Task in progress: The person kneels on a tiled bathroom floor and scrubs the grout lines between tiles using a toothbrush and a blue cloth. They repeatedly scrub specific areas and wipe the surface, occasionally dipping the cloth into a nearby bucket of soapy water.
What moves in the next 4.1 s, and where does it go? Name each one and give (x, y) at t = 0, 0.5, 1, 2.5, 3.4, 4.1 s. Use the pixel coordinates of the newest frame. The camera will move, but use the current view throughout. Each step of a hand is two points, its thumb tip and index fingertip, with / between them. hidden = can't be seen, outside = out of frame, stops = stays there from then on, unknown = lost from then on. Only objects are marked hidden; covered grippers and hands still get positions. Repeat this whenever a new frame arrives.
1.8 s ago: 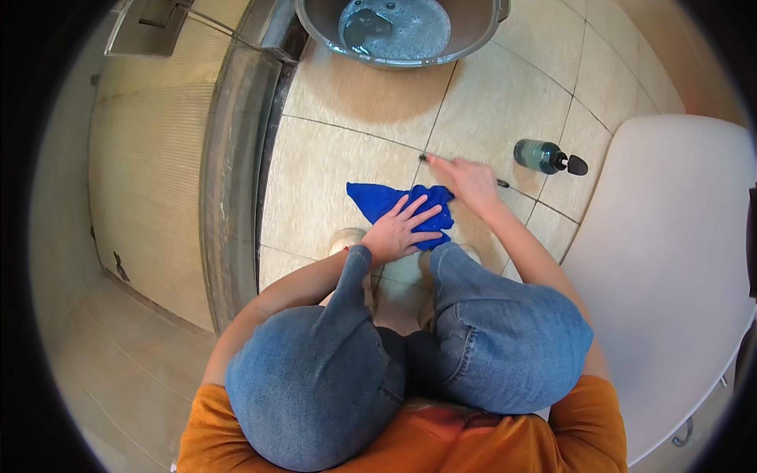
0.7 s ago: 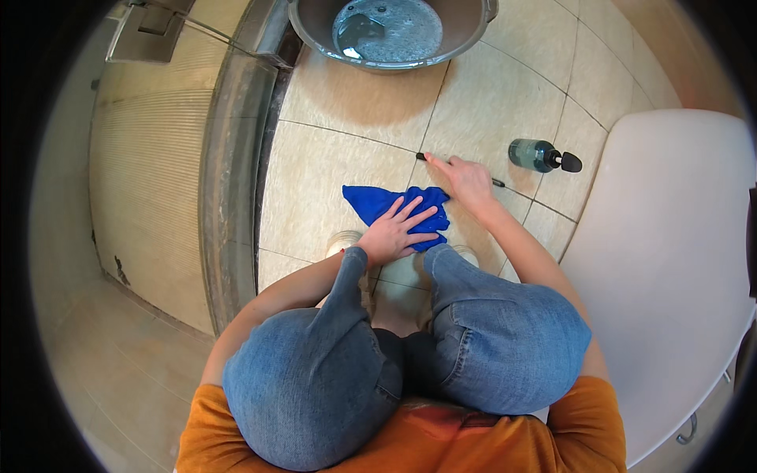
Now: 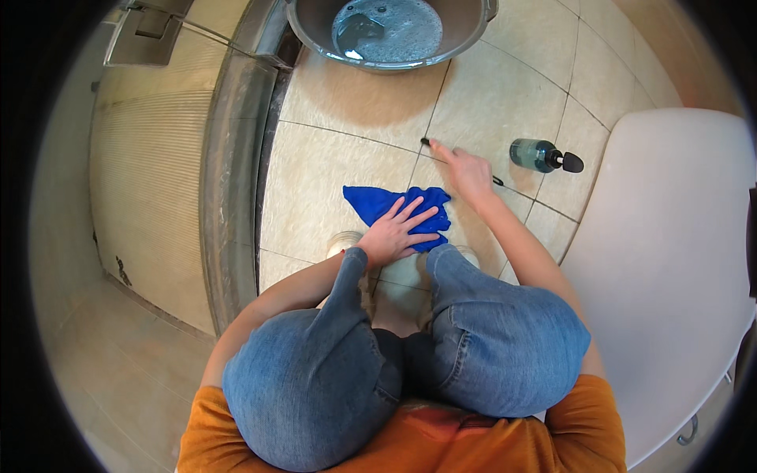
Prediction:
blue cloth: (402, 210) (400, 211) (398, 212) (373, 192) stops
black toothbrush: (461, 162) (438, 163) (436, 162) (456, 172) (438, 165) (423, 162)
left hand: (413, 255)/(439, 238) (415, 255)/(438, 240) (411, 255)/(437, 239) (378, 229)/(404, 211) stops
right hand: (451, 164)/(429, 142) (430, 169)/(404, 150) (428, 167)/(403, 149) (444, 173)/(423, 156) (430, 169)/(406, 152) (415, 163)/(393, 147)

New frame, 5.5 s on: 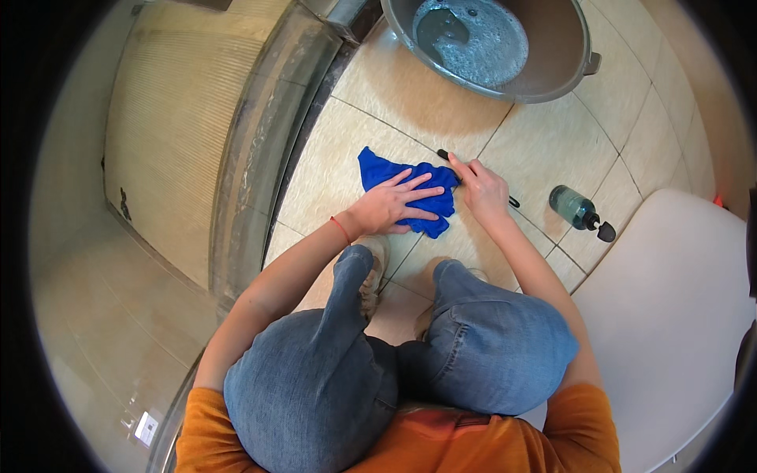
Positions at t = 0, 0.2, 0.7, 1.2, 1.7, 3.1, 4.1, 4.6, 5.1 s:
black toothbrush: (478, 177) (460, 166) (455, 167) (467, 177) (456, 163) (486, 184) (502, 202) (514, 210) (518, 211)
right hand: (464, 178)/(448, 153) (450, 171)/(433, 144) (442, 171)/(424, 145) (452, 181)/(436, 153) (440, 168)/(424, 143) (478, 183)/(463, 161) (493, 204)/(483, 182) (504, 210)/(493, 184) (506, 214)/(494, 189)

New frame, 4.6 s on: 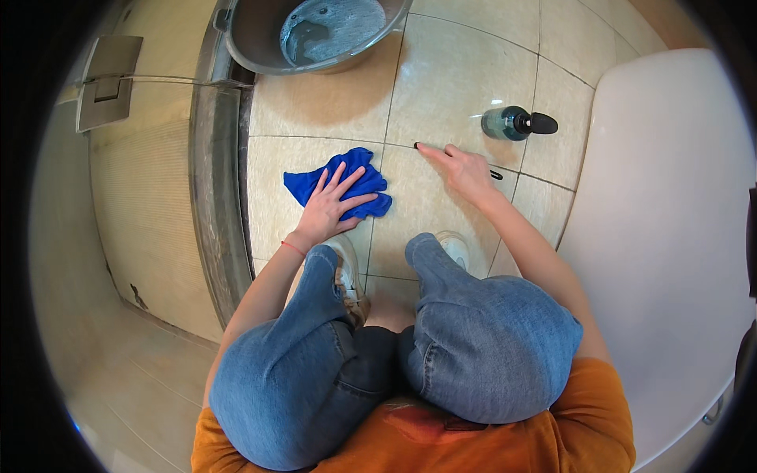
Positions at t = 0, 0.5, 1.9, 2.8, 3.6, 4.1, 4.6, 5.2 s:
blue cloth: (342, 184) (343, 182) (342, 182) (436, 146) (359, 146) (421, 152) (430, 153) hidden
black toothbrush: (458, 161) (463, 160) (499, 173) (503, 191) (509, 209) (503, 203) (510, 205) (522, 208)
left hand: (355, 223)/(376, 196) (357, 220)/(377, 192) (357, 218)/(376, 193) (451, 190)/(478, 169) (359, 188)/(385, 158) (411, 195)/(449, 176) (423, 195)/(459, 179) unknown
right hand: (450, 165)/(423, 146) (454, 169)/(427, 150) (489, 178)/(467, 159) (502, 188)/(499, 164) (502, 194)/(501, 178) (500, 195)/(493, 176) (507, 195)/(503, 177) (521, 192)/(518, 190)

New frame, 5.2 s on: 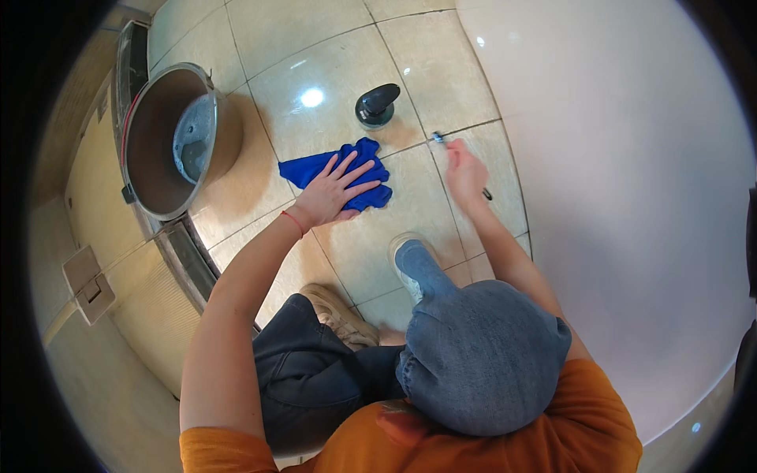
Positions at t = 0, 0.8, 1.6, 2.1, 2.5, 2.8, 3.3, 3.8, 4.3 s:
black toothbrush: (462, 166) (491, 160) (470, 168) (484, 160) (463, 166) (457, 169) (474, 159) (433, 180) (461, 157)
right hand: (452, 151)/(448, 151) (477, 143)/(476, 143) (467, 147)/(468, 148) (468, 150)/(467, 147) (455, 153)/(454, 153) (451, 158)/(449, 154) (458, 152)/(455, 147) (429, 164)/(428, 163) (441, 153)/(439, 151)

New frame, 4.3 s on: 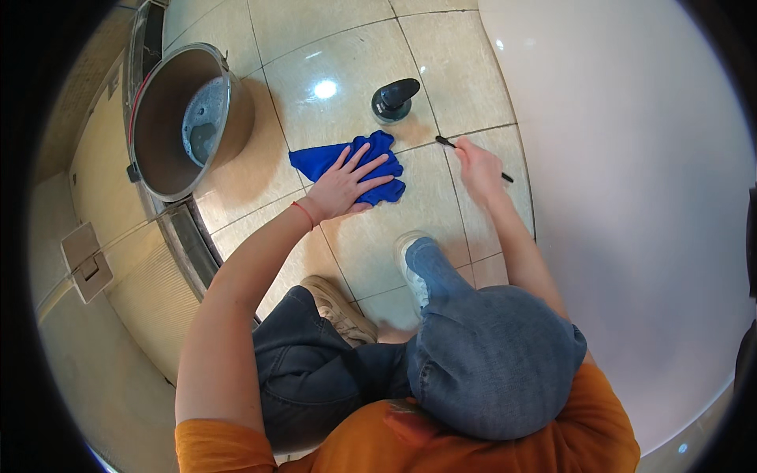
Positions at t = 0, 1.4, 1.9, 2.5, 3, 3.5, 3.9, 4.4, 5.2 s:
blue cloth: (355, 168) (345, 180) (345, 178) (345, 177) (351, 173) (358, 169) (426, 121) (395, 184) (390, 174)
black toothbrush: (474, 158) (429, 156) (458, 151) (450, 148) (472, 146) (491, 144) (502, 131) (464, 164) (469, 181)
left hand: (372, 208)/(393, 176) (353, 223)/(377, 193) unknown
right hand: (455, 153)/(453, 151) (404, 159)/(413, 158) (426, 152)/(435, 154) (426, 150)/(435, 151) (441, 146)/(449, 147) (466, 131)/(473, 137) (493, 117)/(491, 112) (453, 156)/(443, 138) (462, 180)/(450, 156)

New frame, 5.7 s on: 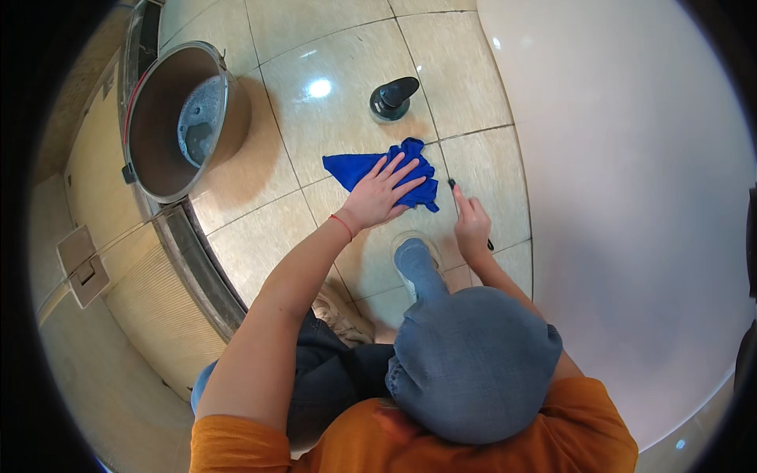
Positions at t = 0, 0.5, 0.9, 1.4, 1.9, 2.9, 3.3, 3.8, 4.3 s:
blue cloth: (388, 175) (387, 174) (386, 174) (386, 174) (386, 173) (443, 204) (399, 133) (281, 182) (274, 189)
black toothbrush: (471, 214) (466, 211) (469, 224) (470, 233) (470, 221) (463, 160) (478, 175) (457, 165) (446, 146)
right hand: (464, 205)/(454, 183) (460, 199)/(453, 184) (460, 210)/(455, 193) (464, 221)/(457, 205) (463, 210)/(457, 194) (459, 152)/(453, 135) (469, 168)/(465, 151) (436, 158)/(431, 155) (415, 150)/(416, 150)

